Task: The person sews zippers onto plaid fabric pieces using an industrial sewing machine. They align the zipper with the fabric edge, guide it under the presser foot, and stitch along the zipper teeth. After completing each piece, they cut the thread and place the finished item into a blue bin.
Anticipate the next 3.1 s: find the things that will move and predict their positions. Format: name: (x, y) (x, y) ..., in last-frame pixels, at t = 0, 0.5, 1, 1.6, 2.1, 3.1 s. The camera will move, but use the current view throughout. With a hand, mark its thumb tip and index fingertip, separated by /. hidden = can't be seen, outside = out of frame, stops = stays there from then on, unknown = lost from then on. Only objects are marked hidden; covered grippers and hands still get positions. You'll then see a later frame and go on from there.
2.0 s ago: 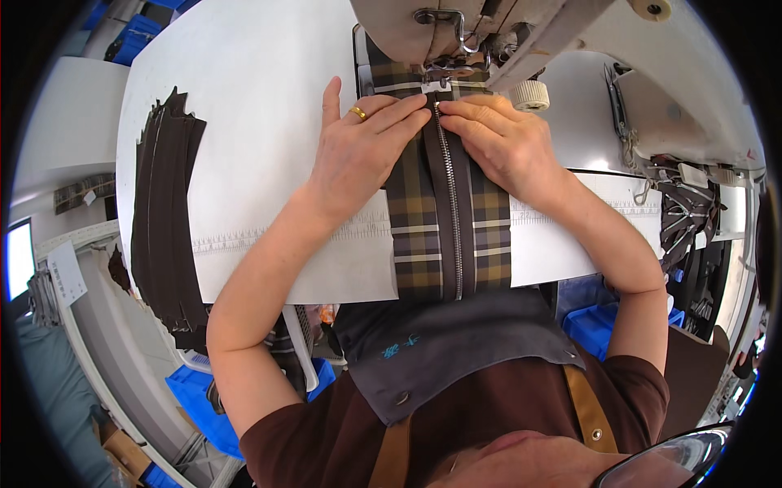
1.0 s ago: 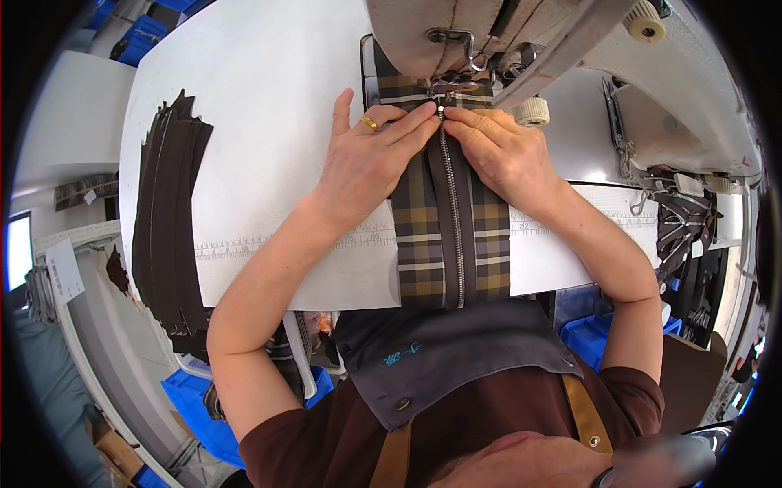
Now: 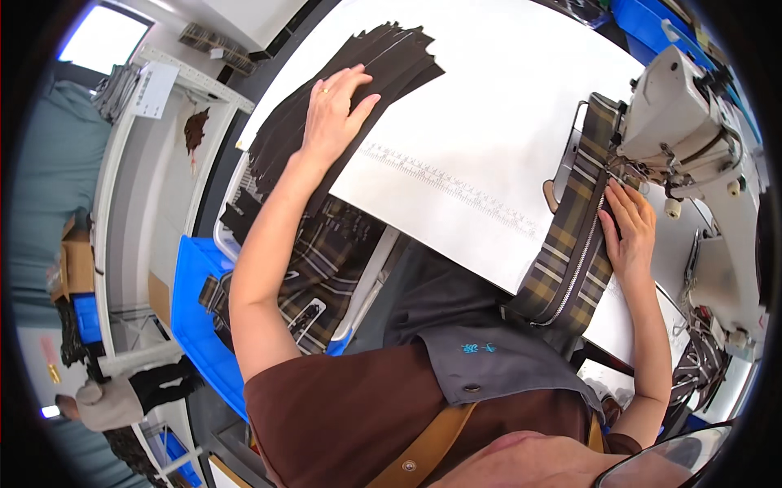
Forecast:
plaid fabric panel with zipper: (579, 232) (575, 240) (573, 247) (573, 248) (577, 262) (580, 261)
dark brown fabric strip: hidden (345, 96) (406, 105) (468, 249) (540, 241) (540, 237)
left hand: (378, 98)/(371, 80) (387, 75)/(376, 61) (413, 107)/(413, 97) (451, 252)/(497, 236) (565, 197)/(593, 186) (566, 204)/(593, 185)

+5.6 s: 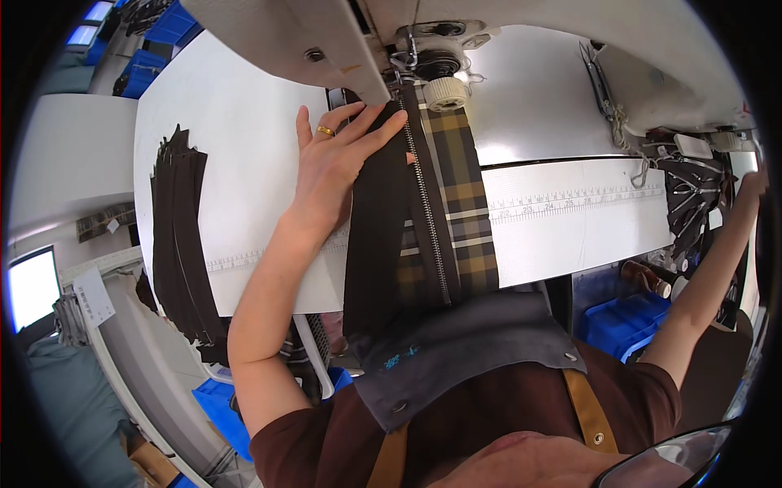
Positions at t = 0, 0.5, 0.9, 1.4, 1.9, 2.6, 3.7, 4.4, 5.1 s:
plaid fabric panel with zipper: (442, 195) (450, 197) (453, 196) (453, 194) (453, 198) (448, 208) (461, 205) (460, 220) (458, 227)
dark brown fabric strip: (376, 220) (386, 221) (386, 223) (388, 221) (391, 223) (383, 213) (399, 226) (404, 227) (404, 232)
left hand: (397, 161)/(403, 117) (368, 155)/(409, 116) (394, 166)/(409, 117) (400, 167)/(410, 122) (402, 171)/(411, 123) (401, 302)/(399, 274) (420, 295)/(420, 277) stops

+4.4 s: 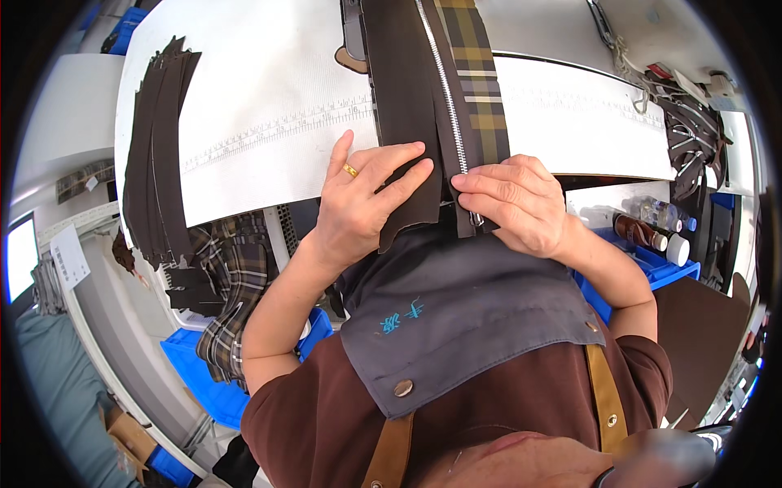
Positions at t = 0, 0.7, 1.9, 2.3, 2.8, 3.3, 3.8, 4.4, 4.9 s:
plaid fabric panel with zipper: (468, 104) (465, 111) (465, 82) (463, 71) (463, 64) (449, 89) (436, 91) (432, 68) (433, 72)
dark brown fabric strip: (406, 110) (406, 115) (409, 108) (405, 98) (404, 84) (401, 65) (386, 3) outside outside
left hand: (410, 194)/(424, 164) (413, 194)/(427, 163) (428, 55)/(417, 17) (403, 56)/(393, 25) (400, 50)/(402, 22) (403, 56)/(405, 23) (406, 52)/(408, 29) (390, 24)/(405, 7) (396, 21)/(410, 9)
right hand: (477, 202)/(469, 195) (461, 212)/(451, 201) (464, 211)/(442, 182) (470, 206)/(443, 186) (463, 188)/(442, 143) (458, 121)/(434, 81) (442, 54)/(424, 25) (478, 11)/(467, 5) outside

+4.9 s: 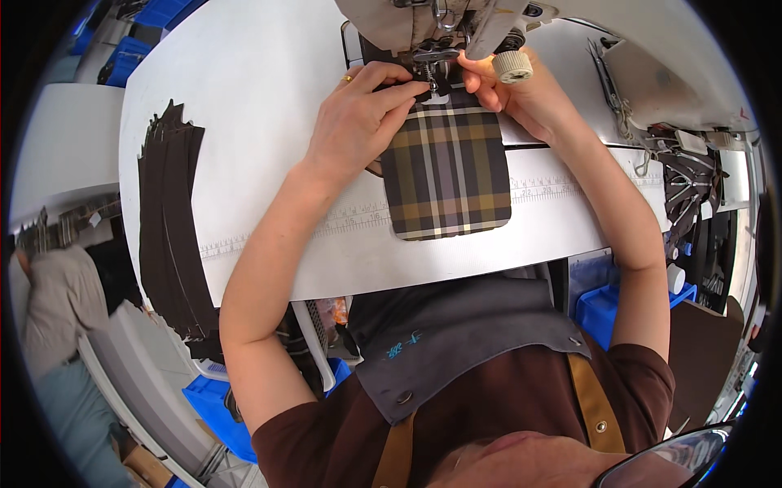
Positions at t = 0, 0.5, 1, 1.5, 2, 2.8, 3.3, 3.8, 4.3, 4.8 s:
plaid fabric panel with zipper: (445, 159) (444, 158) (436, 152) (431, 157) (424, 151) (430, 132) (429, 152) (434, 153) stops
left hand: (406, 101)/(420, 86) (412, 107)/(408, 85) (408, 84)/(406, 76) (409, 95)/(411, 86) (406, 84)/(407, 78) (406, 79)/(403, 77) (405, 101)/(412, 92) (409, 104)/(415, 94) (410, 105)/(418, 96) (402, 100)/(414, 89)
right hand: (461, 61)/(459, 74) (439, 104)/(441, 92) (474, 157)/(461, 138) (442, 157)/(434, 116) (451, 195)/(432, 151) (450, 186)/(439, 168) (458, 167)/(451, 149) (437, 96)/(438, 82) (435, 87)/(444, 78) (453, 91)/(433, 78)

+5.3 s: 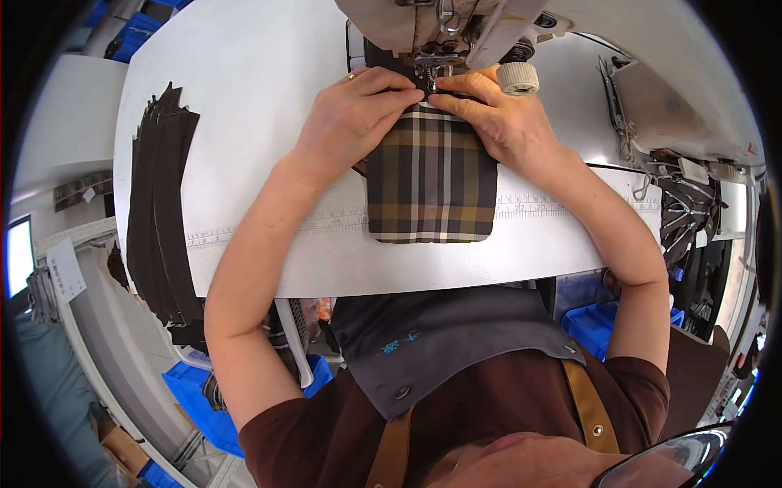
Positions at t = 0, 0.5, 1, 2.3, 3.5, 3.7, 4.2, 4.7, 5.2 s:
plaid fabric panel with zipper: (431, 165) (429, 159) (429, 147) (431, 140) (436, 138) (422, 141) (427, 138) (429, 140) (430, 144)
left hand: (401, 107)/(417, 95) (400, 100)/(414, 91) (388, 95)/(410, 86) stops
right hand: (466, 112)/(437, 97) (465, 113)/(433, 94) (465, 101)/(437, 82) (537, 100)/(531, 87) unknown

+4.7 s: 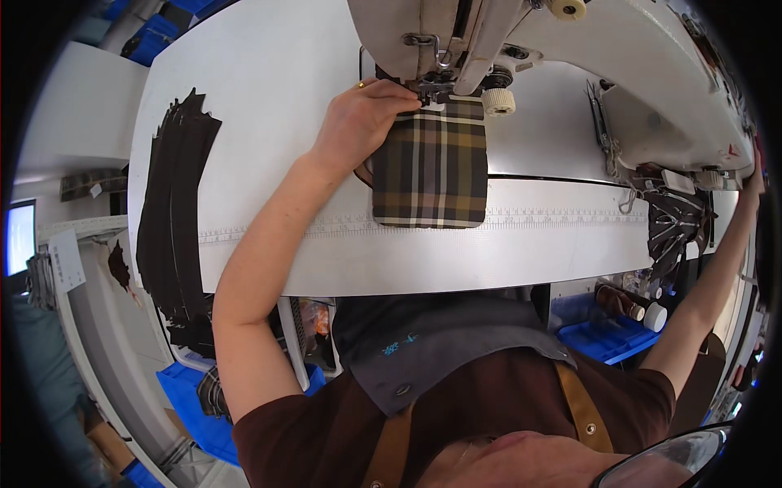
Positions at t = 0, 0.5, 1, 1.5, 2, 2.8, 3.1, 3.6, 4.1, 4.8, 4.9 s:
plaid fabric panel with zipper: (430, 159) (431, 162) (424, 157) (414, 137) (303, 158) (413, 186) (417, 181) (412, 195) (410, 205) (411, 190) (411, 188)
dark brown fabric strip: hidden hidden hidden hidden (270, 215) (459, 205) (463, 244) (462, 221) (467, 246) (473, 215) (473, 214)
left hand: (395, 108)/(414, 102) (396, 112)/(414, 107) (372, 33)/(374, 26) (362, 13)/(348, 6) (177, 248)/(191, 220) (435, 295)/(464, 245) (422, 254)/(423, 211) (417, 151)/(425, 107) (400, 139)/(433, 119) (398, 104)/(403, 84) (405, 124)/(410, 103)

